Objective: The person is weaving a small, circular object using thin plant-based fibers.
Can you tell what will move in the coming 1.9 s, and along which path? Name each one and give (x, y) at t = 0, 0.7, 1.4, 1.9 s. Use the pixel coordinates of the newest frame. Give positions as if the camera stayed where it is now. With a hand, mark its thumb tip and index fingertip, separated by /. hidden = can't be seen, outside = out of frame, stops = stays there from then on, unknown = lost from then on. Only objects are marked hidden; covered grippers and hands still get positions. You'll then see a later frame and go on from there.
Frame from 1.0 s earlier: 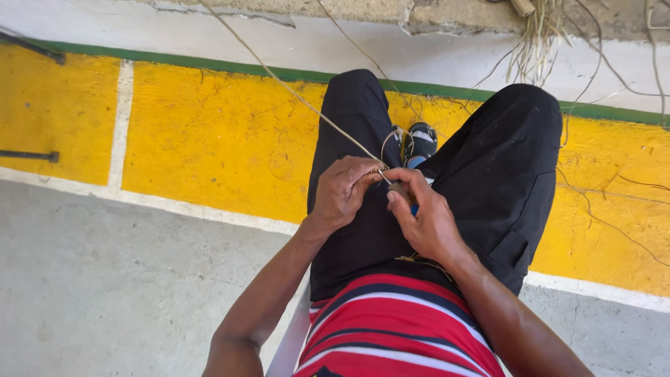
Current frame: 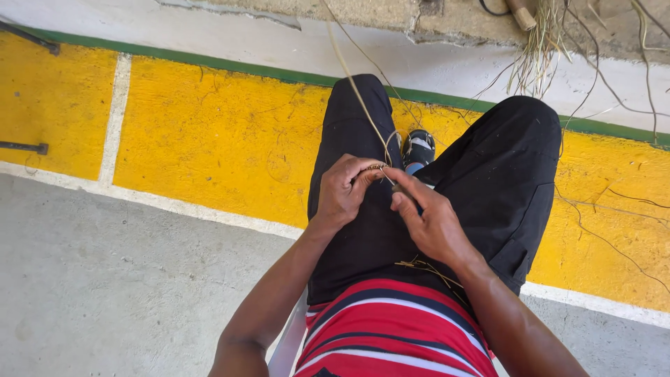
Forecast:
small round woven fiber piece: (374, 169) (372, 165) (374, 167) (388, 179)
awl with brown and blue handle: (399, 190) (401, 181) (397, 180) (419, 174)
long tan weaving fiber strand: (358, 94) (409, 78) (457, 76) (397, 79)
right hand: (395, 196)/(388, 171) (400, 187)/(391, 166) (393, 192)/(388, 167) (397, 177)/(399, 172)

